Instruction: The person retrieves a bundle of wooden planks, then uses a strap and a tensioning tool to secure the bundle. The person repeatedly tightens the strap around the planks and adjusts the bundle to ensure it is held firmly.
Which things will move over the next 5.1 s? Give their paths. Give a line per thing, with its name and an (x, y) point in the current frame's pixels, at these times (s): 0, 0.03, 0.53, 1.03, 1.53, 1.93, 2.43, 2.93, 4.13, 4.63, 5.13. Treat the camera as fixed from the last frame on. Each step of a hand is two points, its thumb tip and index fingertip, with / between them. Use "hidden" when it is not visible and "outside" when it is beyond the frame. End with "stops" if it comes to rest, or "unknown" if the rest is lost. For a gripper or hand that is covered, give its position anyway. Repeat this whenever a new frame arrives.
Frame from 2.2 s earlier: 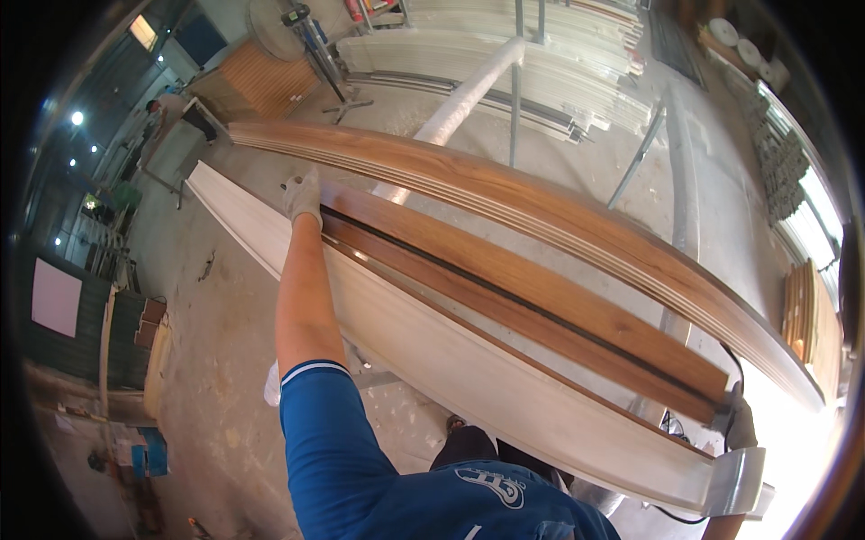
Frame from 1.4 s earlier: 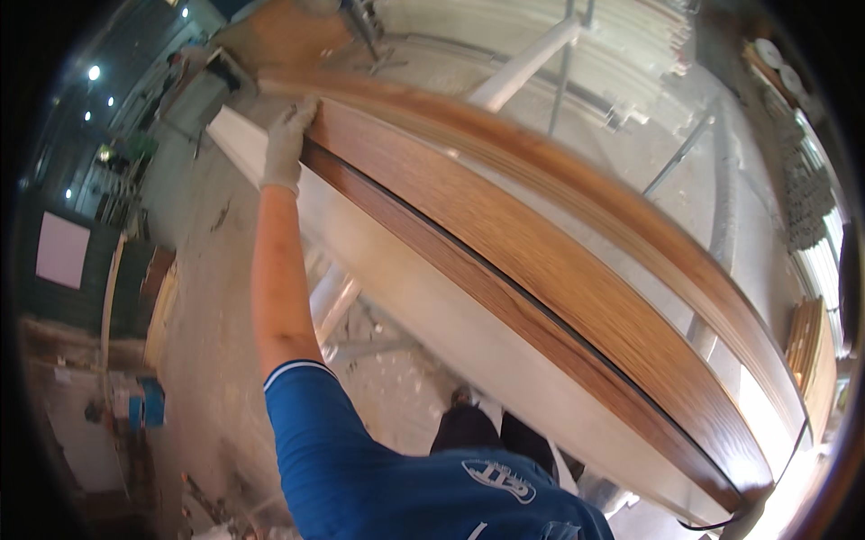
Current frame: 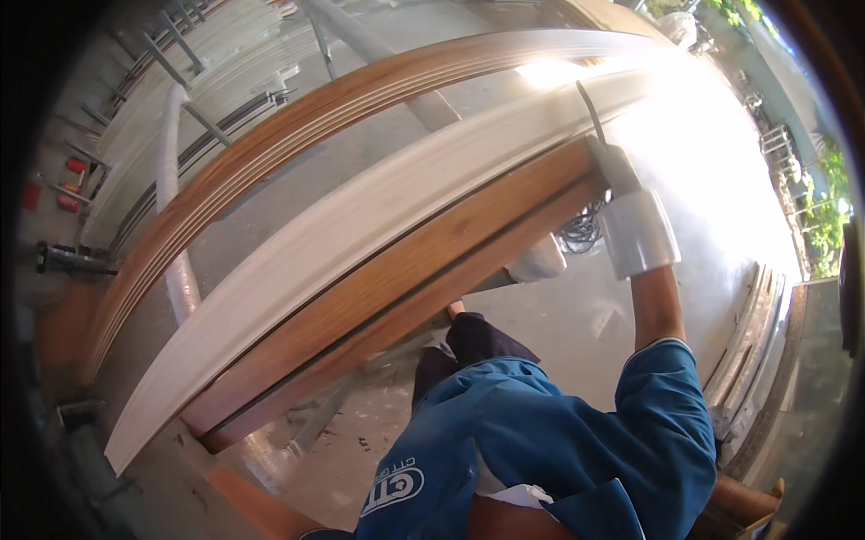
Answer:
short wood-grain plank bundle: (399, 290) (401, 299) (360, 363) stops
long wood-grain plank with white back: (365, 223) (365, 223) (365, 223) (299, 256) (324, 270) (324, 289) (336, 310) (342, 298) (366, 341) (378, 331) (471, 262)
long wood-grain plank: hidden hidden hidden hidden (284, 253) (284, 272) (395, 168) stops
black rubber strap: (595, 121) (593, 122) (638, 183) (464, 111) (479, 121) (503, 147) (514, 164) (518, 185) (545, 141) (555, 145) (647, 262)
roll of clear stretch film: (639, 234) (638, 241) (674, 236) (596, 128) (634, 183) (654, 215) (651, 220) (634, 260) (635, 256) (634, 262) (683, 328)
left hand: (181, 423)/(180, 424) (179, 427)/(180, 429) (204, 391)/(158, 371) (240, 364)/(208, 299) (242, 371)/(203, 327) (237, 381)/(219, 368) (261, 352)/(235, 381) (301, 314)/(262, 336) (318, 326)/(293, 345) (303, 342)/(296, 335) (291, 344)/(276, 350)
right hand: (593, 139)/(591, 153) (589, 145)/(587, 159) (619, 108)/(621, 93) (518, 145)/(485, 110) (522, 160)/(508, 115) (545, 168)/(545, 150) (540, 188)/(547, 179) (531, 194)/(535, 184) (555, 163)/(559, 163) (557, 164)/(557, 159) (692, 196)/(679, 198)

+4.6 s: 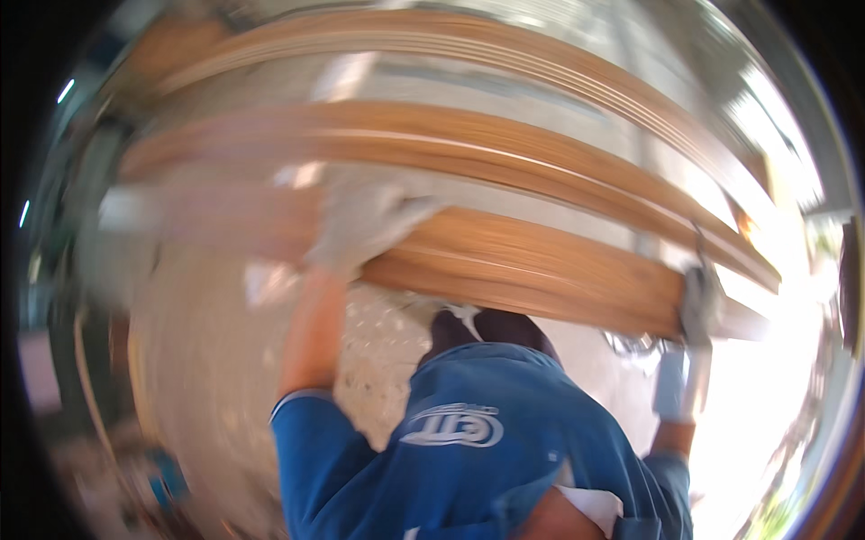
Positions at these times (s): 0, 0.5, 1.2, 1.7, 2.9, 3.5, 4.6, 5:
long wood-grain plank with white back: (473, 256) (588, 273) (454, 124) stops
black rubber strap: (701, 254) (688, 390) (732, 372) (701, 347) (506, 305) (420, 339) (428, 360) (426, 366)
roll of clear stretch film: (680, 382) (669, 461) (745, 428) (697, 423) (648, 403) (583, 398) (569, 409) (599, 433)
left hand: (432, 205)/(423, 196) (423, 196)/(394, 191) (691, 402)/(691, 390) (744, 298)/(737, 276) (358, 400)/(358, 389) (287, 395)/(288, 382) (335, 393)/(344, 385) (331, 397)/(336, 389)
right hand: (694, 267)/(694, 264) (751, 375)/(741, 368) (742, 387)/(733, 360) (713, 370)/(714, 372) (614, 367)/(608, 365) (545, 399)/(545, 391) (546, 415)/(546, 399) (572, 415)/(577, 408)

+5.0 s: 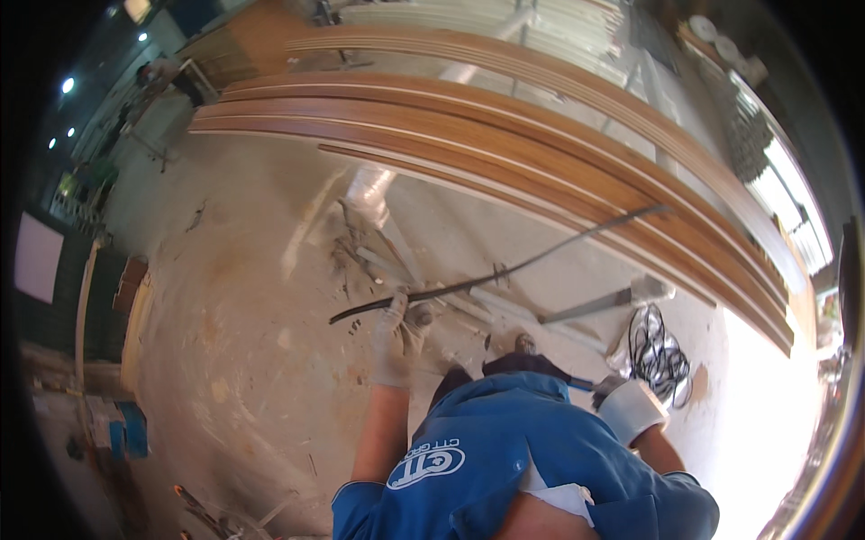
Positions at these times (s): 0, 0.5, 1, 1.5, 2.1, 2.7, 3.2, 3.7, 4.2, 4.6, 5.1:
black rubber strap: (500, 275) (533, 281) (444, 243) (276, 225) (214, 146) (212, 122) (219, 118) (211, 115) (210, 116) (212, 117) (218, 116)
blue utility knife: (581, 385) (513, 313) (449, 258) (300, 243) (236, 157) (218, 136) (219, 129) (208, 121) (209, 120) (206, 137) (204, 157)
roll of clear stretch film: (632, 412) (625, 360) (588, 322) (308, 300) (242, 173) (209, 159) (209, 154) (192, 145) (189, 144) (171, 178) (176, 190)
left hand: (398, 295)/(407, 286) (434, 287)/(454, 273) (412, 253)/(412, 241) (248, 234)/(260, 231) (185, 167)/(189, 162) (191, 133)/(194, 128) (197, 129)/(200, 124) (203, 130)/(204, 126) (204, 127)/(210, 111) (206, 126)/(213, 111) (208, 126)/(220, 109)
right hand: (607, 391)/(611, 387) (584, 317)/(580, 316) (510, 293)/(527, 257) (291, 241)/(287, 219) (238, 156)/(234, 148) (223, 133)/(220, 128) (223, 129)/(221, 123) (206, 125)/(216, 107) (205, 125)/(217, 107) (204, 133)/(214, 135) (207, 145)/(221, 144)

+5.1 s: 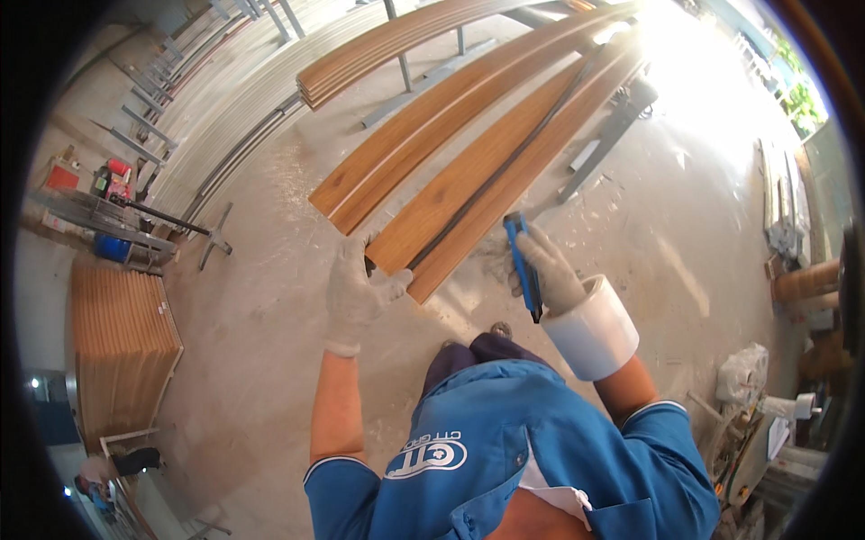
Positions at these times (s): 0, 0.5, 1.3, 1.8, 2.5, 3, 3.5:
black rubber strap: (507, 165) (499, 173) (492, 179) (498, 180) (494, 181) (485, 187) (485, 187)
blue utility knife: (523, 266) (466, 255) (451, 264) (515, 215) (580, 249) (539, 297) (501, 345)
roll of clear stretch film: (592, 329) (569, 359) (588, 283) (607, 322) (554, 391) (515, 428) (503, 465)
left hand: (407, 276)/(375, 235) (422, 277)/(400, 229) (419, 279)/(394, 230) (420, 276)/(397, 235) (430, 273)/(407, 232) (482, 426)/(496, 370) (484, 389)/(496, 346)
right hand: (528, 232)/(514, 219) (470, 274)/(472, 240) (476, 261)/(450, 248) (522, 220)/(518, 210) (604, 231)/(608, 206) (559, 280)/(561, 255) (489, 352)/(508, 326)

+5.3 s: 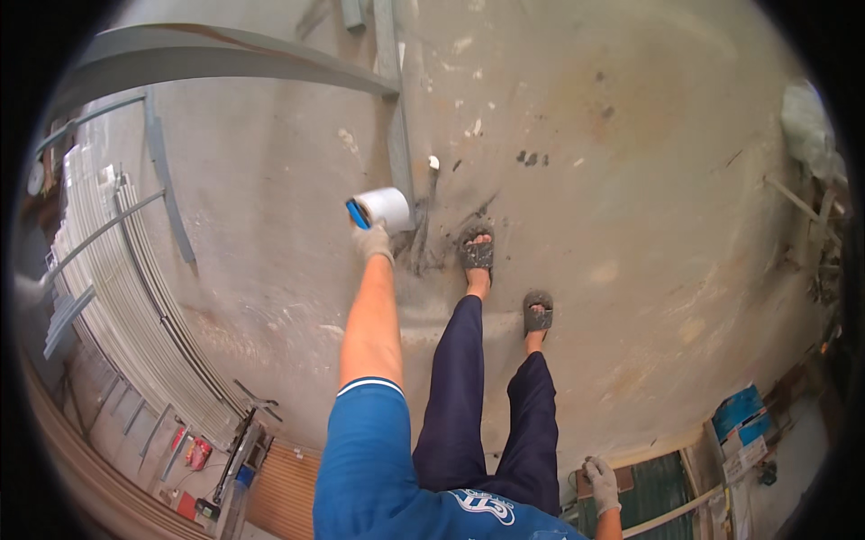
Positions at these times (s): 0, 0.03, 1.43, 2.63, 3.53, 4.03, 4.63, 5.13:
blue utility knife: (357, 213) (354, 209) outside outside outside outside outside hidden
left hand: (385, 223)/(358, 214) (381, 217)/(357, 210) outside outside outside outside outside unknown
right hand: (592, 465)/(589, 460) (589, 461)/(586, 457) outside outside outside outside outside unknown

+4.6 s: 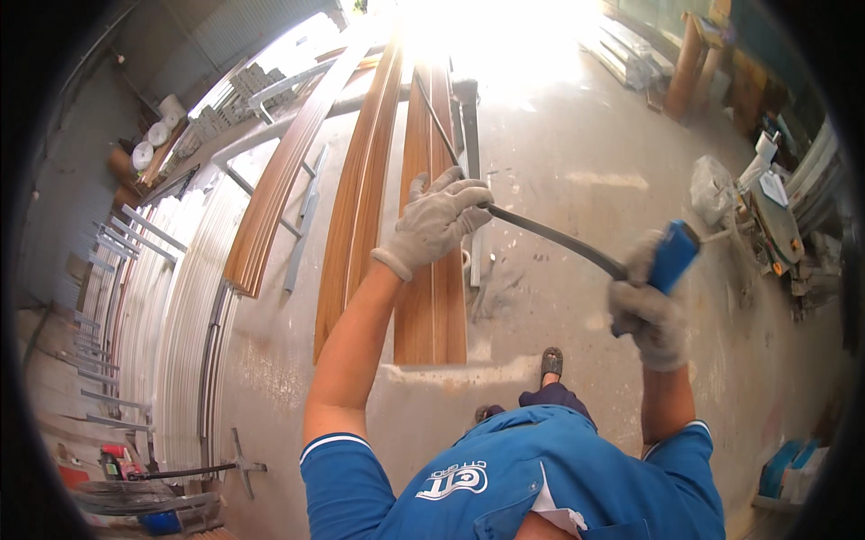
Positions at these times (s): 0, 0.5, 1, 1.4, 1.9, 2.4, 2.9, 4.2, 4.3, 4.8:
black rubber strap: (480, 205) (545, 113) (422, 122) (492, 52) (496, 31) (463, 17) (435, 22) (428, 13) stops
blue utility knife: (662, 267) (724, 153) (500, 78) (525, 29) (529, 11) (488, 0) outside (432, 6) stops
left hand: (490, 214)/(483, 198) (413, 123)/(408, 123) (317, 298)/(285, 307) (488, 44)/(487, 51) (504, 27)/(505, 32) (470, 9)/(467, 6) (442, 4)/(440, 3) (429, 10)/(424, 9) stops
right hand: (613, 304)/(635, 281) (711, 158)/(713, 145) (505, 79)/(494, 81) (514, 33)/(512, 33) (520, 14)/(519, 14) (484, 4)/(483, 4) outside (427, 5)/(426, 8) stops

